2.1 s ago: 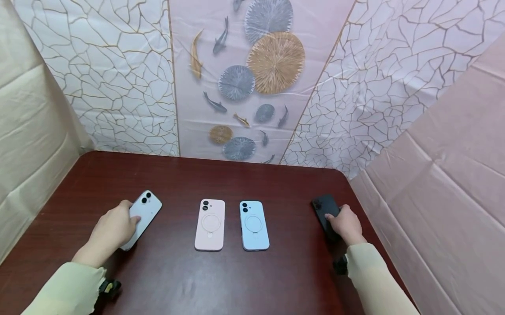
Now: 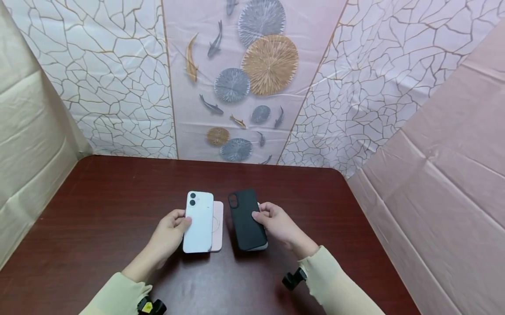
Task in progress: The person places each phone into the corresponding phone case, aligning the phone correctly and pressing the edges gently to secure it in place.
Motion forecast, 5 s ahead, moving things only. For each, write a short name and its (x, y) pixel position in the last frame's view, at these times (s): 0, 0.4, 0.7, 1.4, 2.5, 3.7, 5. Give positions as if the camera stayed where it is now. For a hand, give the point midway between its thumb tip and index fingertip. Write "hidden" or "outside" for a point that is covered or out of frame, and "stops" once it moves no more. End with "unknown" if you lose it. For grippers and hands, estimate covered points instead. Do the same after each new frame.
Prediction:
white phone: (199, 222) (209, 228) (211, 230) (209, 226) hidden hidden hidden
black phone case: (247, 220) (236, 226) (234, 228) (224, 229) (217, 232) (221, 218) (214, 223)
left hand: (197, 216) (209, 221) (213, 224) (215, 222) (217, 226) (223, 230) (210, 210)
right hand: (258, 213) (248, 219) (245, 222) (236, 222) (233, 224) (235, 229) (232, 243)

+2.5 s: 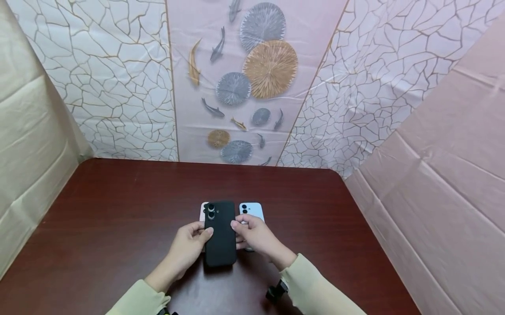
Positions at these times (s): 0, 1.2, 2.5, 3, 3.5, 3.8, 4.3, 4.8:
black phone case: (220, 233) (224, 218) (217, 223) (223, 232) (225, 238) (223, 237) (223, 240) (222, 243)
left hand: (220, 226) (227, 230) (213, 211) (220, 221) (221, 210) (219, 210) (219, 213) (219, 215)
right hand: (236, 224) (238, 229) (236, 243) (237, 226) (240, 232) (236, 232) (237, 234) (236, 217)

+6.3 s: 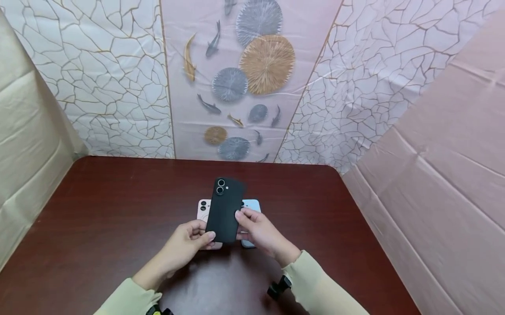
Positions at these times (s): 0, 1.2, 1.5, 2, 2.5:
black phone case: (225, 211) (197, 224) (183, 224) (163, 227) (165, 226)
left hand: (221, 233) (195, 210) (179, 212) (161, 218) (160, 218)
right hand: (238, 214) (218, 214) (203, 215) (182, 218) (180, 218)

